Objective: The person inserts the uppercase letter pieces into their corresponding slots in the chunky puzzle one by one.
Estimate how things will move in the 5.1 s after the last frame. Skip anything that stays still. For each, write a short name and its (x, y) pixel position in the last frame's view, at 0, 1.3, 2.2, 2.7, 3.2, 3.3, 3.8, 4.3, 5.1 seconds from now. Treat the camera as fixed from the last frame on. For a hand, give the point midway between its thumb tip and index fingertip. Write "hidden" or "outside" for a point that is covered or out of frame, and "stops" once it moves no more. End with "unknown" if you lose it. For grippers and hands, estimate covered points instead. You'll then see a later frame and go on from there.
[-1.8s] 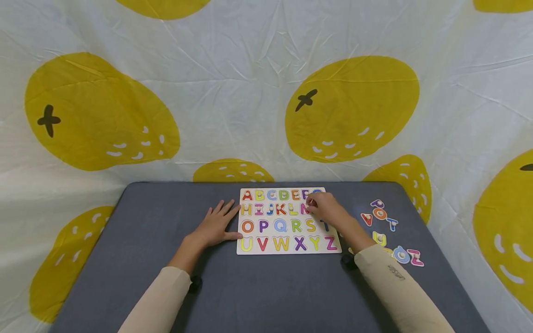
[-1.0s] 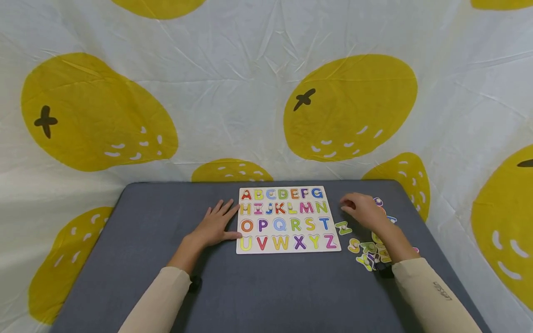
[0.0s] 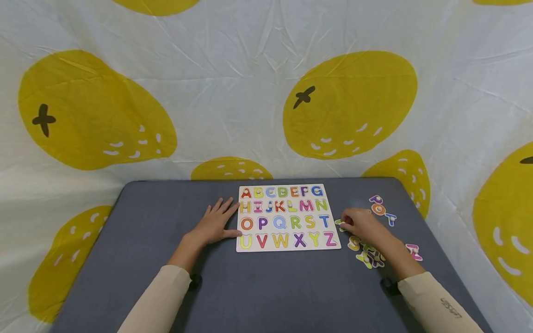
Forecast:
green letter N piece: (341, 225) (321, 205) stops
orange letter O piece: (378, 209) (378, 209) (378, 209) (378, 209) (377, 209) (378, 210) (377, 209) (373, 207) (332, 212)
right hand: (348, 226) (325, 206) (329, 205) (358, 206) (382, 208) (384, 210) (384, 210) (379, 208) (337, 212)

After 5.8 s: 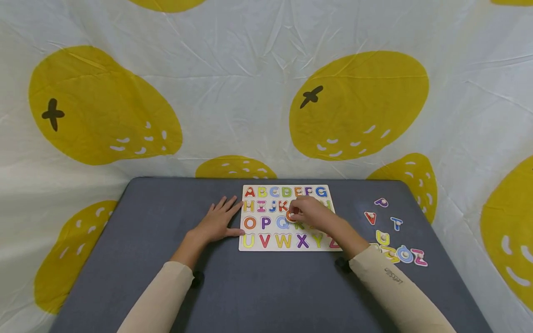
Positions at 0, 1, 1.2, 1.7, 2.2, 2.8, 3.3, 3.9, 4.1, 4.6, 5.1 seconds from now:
orange letter O piece: (291, 216) (257, 221) (255, 221) (250, 222) stops
right hand: (295, 218) (261, 222) (259, 222) (255, 223) (252, 224) (263, 218) (300, 215) (361, 205) (374, 200) (391, 198) (391, 204)

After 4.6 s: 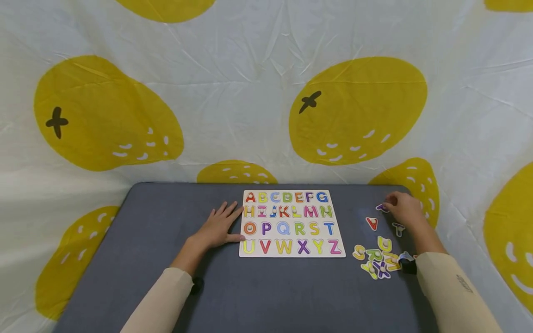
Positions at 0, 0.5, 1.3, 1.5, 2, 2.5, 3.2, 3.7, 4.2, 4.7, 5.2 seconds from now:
purple letter P piece: (382, 207) (381, 206) (358, 207) (344, 208) (309, 214) (281, 221) (265, 226) stops
right hand: (393, 203) (393, 209) (369, 208) (354, 209) (317, 214) (287, 220) (269, 227) (268, 226) (271, 225) (306, 220) (356, 225)

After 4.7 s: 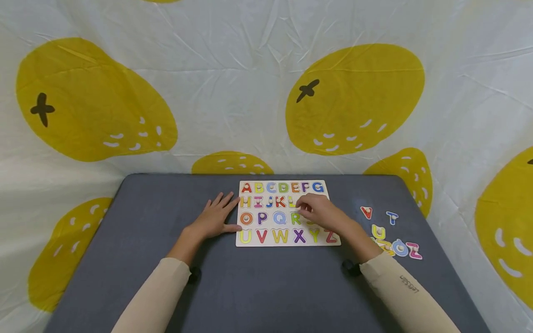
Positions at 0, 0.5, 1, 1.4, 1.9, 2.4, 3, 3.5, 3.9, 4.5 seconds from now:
light blue letter Q piece: (400, 248) (400, 248) (400, 248) (400, 248) (400, 249) (398, 245) (368, 229) (341, 220) (316, 218) (286, 218)
right hand: (303, 211) (352, 215) (389, 235) (400, 244) (405, 252) (404, 249) (376, 232) (348, 222) (322, 221) (291, 219)

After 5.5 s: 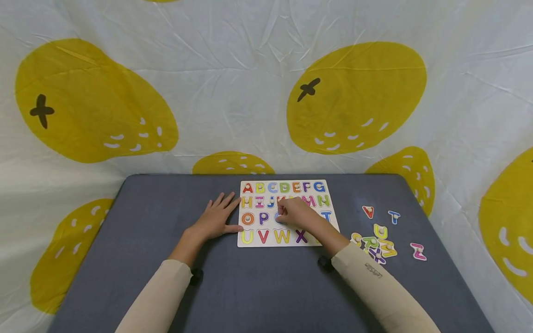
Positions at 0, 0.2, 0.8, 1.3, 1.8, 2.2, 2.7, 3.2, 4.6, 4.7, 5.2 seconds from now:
green letter R piece: (370, 242) (370, 242) (370, 242) (370, 242) (370, 242) (369, 242) (365, 235) (342, 225) (297, 218) stops
right hand: (284, 219) (286, 219) (319, 217) (355, 220) (374, 240) (378, 244) (375, 236) (349, 226) (301, 218) stops

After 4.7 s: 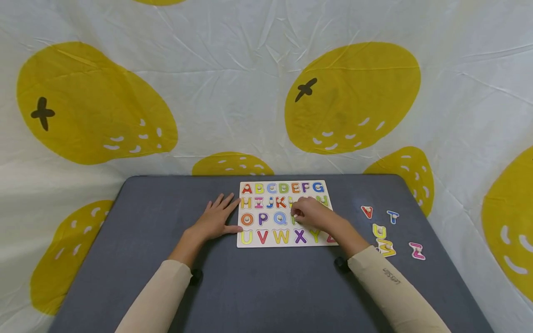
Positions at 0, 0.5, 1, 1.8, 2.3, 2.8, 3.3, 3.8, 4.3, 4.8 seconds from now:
yellow letter S piece: (354, 240) (354, 240) (354, 240) (354, 240) (354, 239) (352, 233) (335, 224) (317, 220) (312, 218) (311, 218)
right hand: (299, 219) (300, 218) (327, 218) (360, 234) (362, 243) (359, 235) (341, 225) (323, 221) (316, 221) (316, 221)

